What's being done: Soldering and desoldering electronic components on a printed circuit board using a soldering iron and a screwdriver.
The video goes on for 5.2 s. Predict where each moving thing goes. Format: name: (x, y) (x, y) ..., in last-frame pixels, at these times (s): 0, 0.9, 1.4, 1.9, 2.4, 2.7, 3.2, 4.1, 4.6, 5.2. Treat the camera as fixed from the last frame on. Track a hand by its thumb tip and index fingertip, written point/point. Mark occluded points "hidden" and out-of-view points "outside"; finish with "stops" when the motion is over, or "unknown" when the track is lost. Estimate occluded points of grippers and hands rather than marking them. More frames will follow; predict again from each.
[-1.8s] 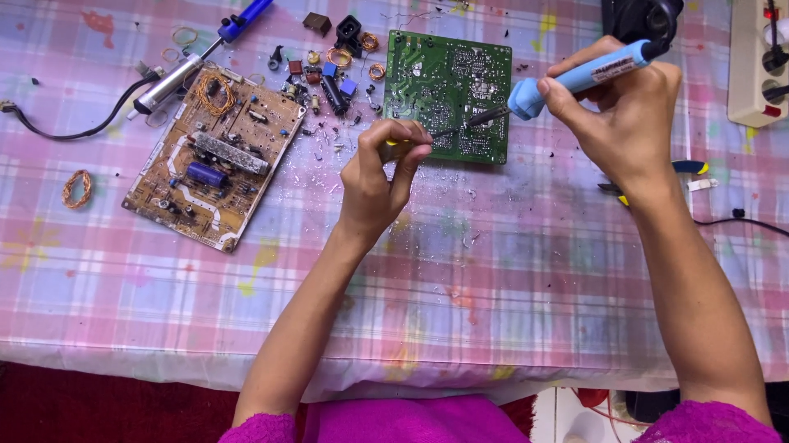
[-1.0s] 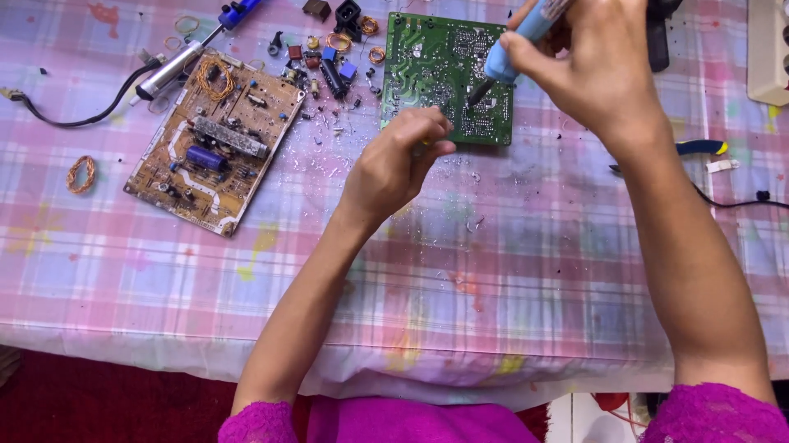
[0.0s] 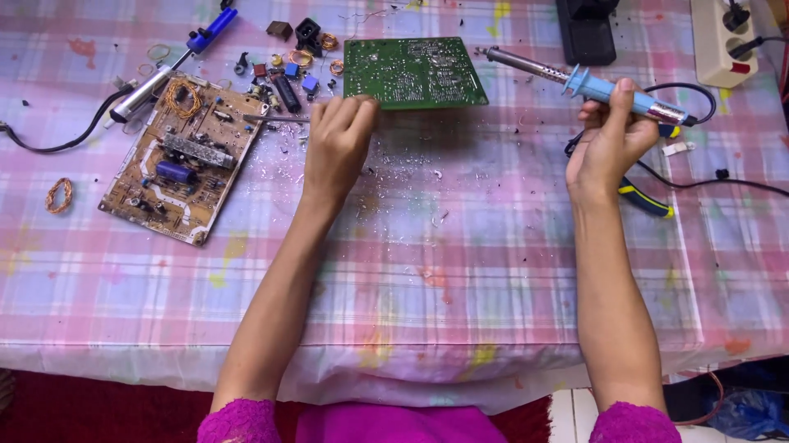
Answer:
light blue soldering iron: (589, 85) (589, 91) (550, 105) (537, 105) (535, 105) (576, 96) (578, 108) (559, 98) (532, 107) (532, 108)
yellow-handled screwdriver: (306, 119) (306, 127) (312, 136) (313, 118) (385, 120) (378, 118) (376, 120) (382, 135) (372, 121) (385, 124)
green circuit board: (413, 73) (412, 75) (408, 88) (410, 86) (409, 87) (411, 87) (408, 94) stops
left hand: (371, 107)/(372, 115) (376, 110)/(368, 125) (356, 146)/(369, 144) (364, 113)/(377, 93) (399, 140)/(376, 152) (392, 134)/(363, 147) (386, 137)/(364, 134) (381, 150)/(364, 145) (387, 137)/(358, 127) (395, 142)/(368, 139)
right hand: (628, 82)/(613, 91) (625, 88)/(603, 98) (581, 95)/(577, 103) (567, 96)/(562, 98) (564, 96)/(561, 98) (608, 90)/(605, 96) (616, 90)/(616, 103) (589, 92)/(588, 94) (563, 100)/(562, 102) (564, 99)/(562, 102)

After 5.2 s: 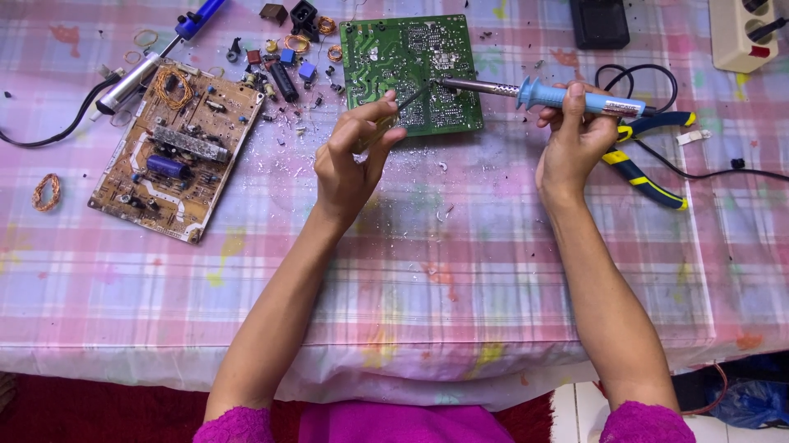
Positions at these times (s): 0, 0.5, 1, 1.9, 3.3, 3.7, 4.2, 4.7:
left hand: (400, 135)/(371, 132) (416, 136)/(386, 133) (394, 118)/(372, 116) (407, 135)/(391, 131) (413, 136)/(392, 131) stops
right hand: (579, 87)/(576, 90) (575, 86)/(570, 87) (571, 88)/(571, 90) (556, 101)/(558, 100) (556, 98)/(561, 100) (556, 97)/(558, 100) (570, 73)/(574, 78) (587, 71)/(582, 77)

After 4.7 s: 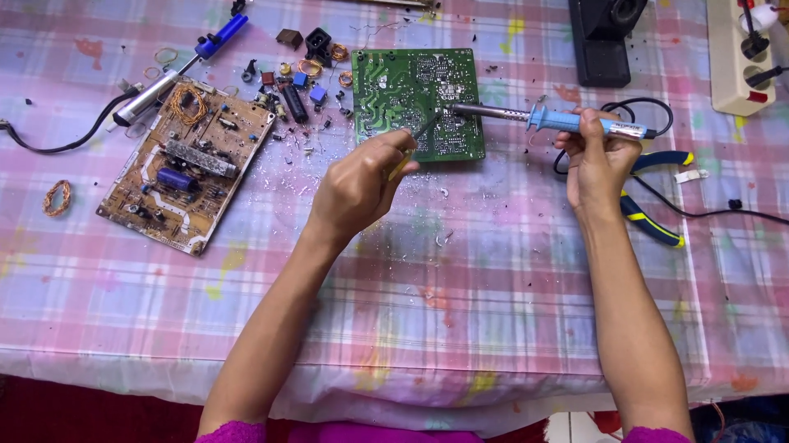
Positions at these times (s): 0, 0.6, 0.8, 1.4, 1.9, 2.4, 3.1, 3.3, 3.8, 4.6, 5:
right hand: (588, 109)/(584, 115) (578, 111)/(578, 118) (571, 116)/(574, 124) (567, 123)/(569, 125) (572, 126)/(572, 125) (577, 119)/(577, 121) stops

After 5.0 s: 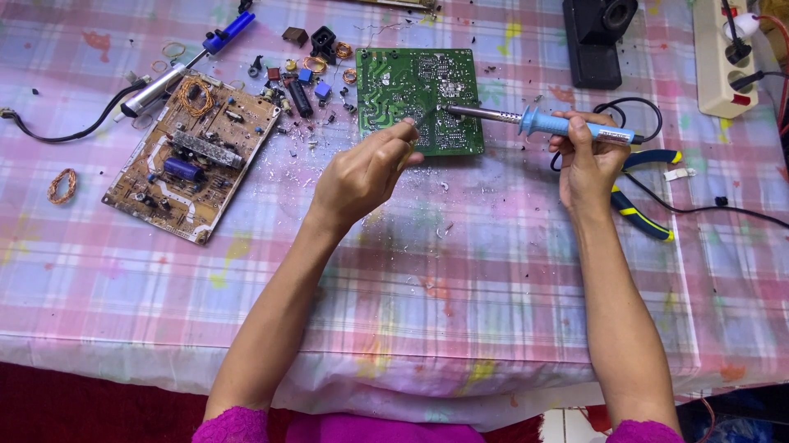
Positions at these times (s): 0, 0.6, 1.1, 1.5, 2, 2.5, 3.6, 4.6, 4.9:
light blue soldering iron: (542, 122) (543, 117) (527, 52) (484, 17) (472, 7) outside (643, 120) (667, 105) (692, 50)
yellow-handled screwdriver: (408, 138) (404, 135) (402, 136) (401, 133) (395, 131) (390, 135) (320, 69) (338, 129) (348, 134)
green circuit board: (418, 102) (418, 102) (418, 102) (418, 102) (418, 102) (418, 102) (425, 76) (424, 102) (422, 101)
left hand: (422, 155)/(407, 150) (419, 151)/(403, 146) (417, 163)/(398, 150) (417, 162)/(397, 147) (415, 159)/(403, 142) (405, 145)/(390, 131) (386, 98)/(391, 97) (388, 152)/(401, 151) (435, 179)/(411, 173)
right hand: (575, 115)/(572, 117) (574, 107)/(576, 110) (538, 21)/(541, 33) (478, 21)/(482, 10) (468, 8)/(471, 3) outside (679, 122)/(665, 123) (688, 111)/(682, 109) (716, 48)/(708, 52)

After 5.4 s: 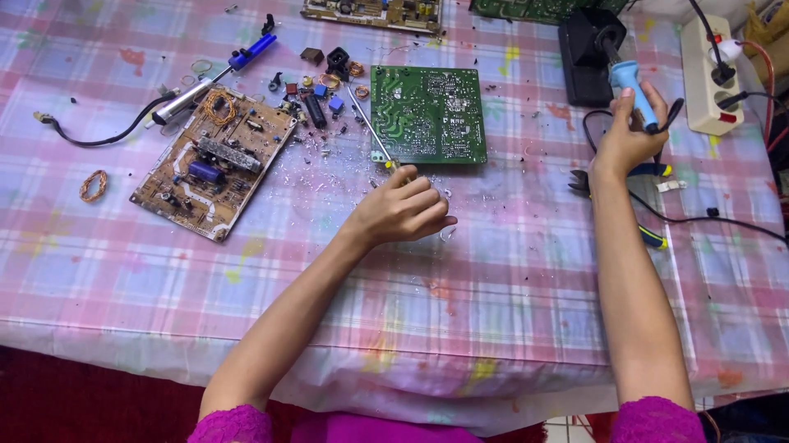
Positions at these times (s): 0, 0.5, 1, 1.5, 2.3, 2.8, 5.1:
yellow-handled screwdriver: (390, 162) (411, 182) (487, 175) (508, 234) (425, 208) (395, 195) (484, 233)
green circuit board: (427, 114) (427, 114) (427, 114) (424, 116) (435, 75) (435, 64) (425, 101)
left hand: (458, 215)/(436, 211) (463, 244)/(447, 237) (454, 219)/(464, 227) (403, 151)/(406, 151) (403, 59)/(400, 53) (399, 48)/(395, 49) (501, 243)/(499, 247)
right hand: (632, 90)/(642, 86) (457, 186)/(436, 188) (491, 191)/(482, 180) (514, 252)/(520, 240) (431, 222)/(435, 215) (403, 210)/(406, 203) (778, 319)/(776, 276)

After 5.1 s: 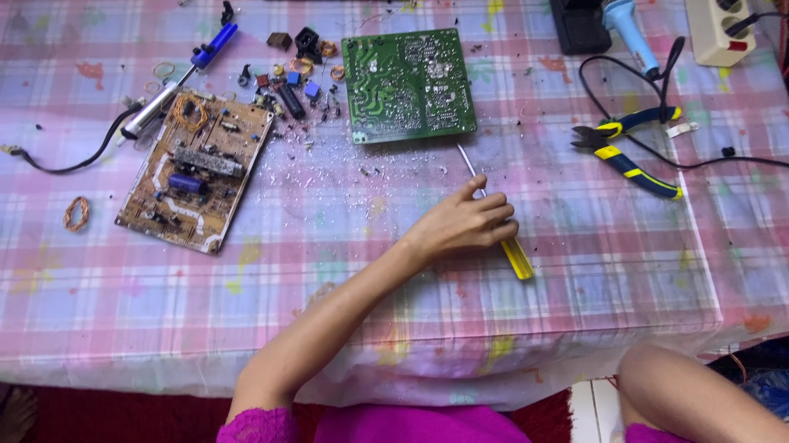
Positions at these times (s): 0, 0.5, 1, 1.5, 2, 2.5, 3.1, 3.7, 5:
light blue soldering iron: (623, 21) (623, 21) (624, 16) (653, 24) (538, 70) (488, 103) stops
yellow-handled screwdriver: (489, 207) (301, 68) (290, 90) (319, 99) (281, 89) (288, 102) (293, 102) (313, 111) (323, 118)
left hand: (509, 215)/(507, 220) (316, 74)/(309, 56) (302, 83)/(282, 65) (333, 98)/(303, 86) (269, 78)/(237, 69) (271, 85)/(247, 77) (281, 89)/(251, 79) (322, 115)/(276, 96) (337, 129)/(294, 104)
right hand: outside (601, 89)/(625, 77) (630, 38)/(654, 24) (677, 43)/(681, 32) (581, 66)/(582, 70) (528, 85)/(525, 90) (526, 86)/(522, 94) (524, 86)/(523, 92) (519, 92)/(520, 95)

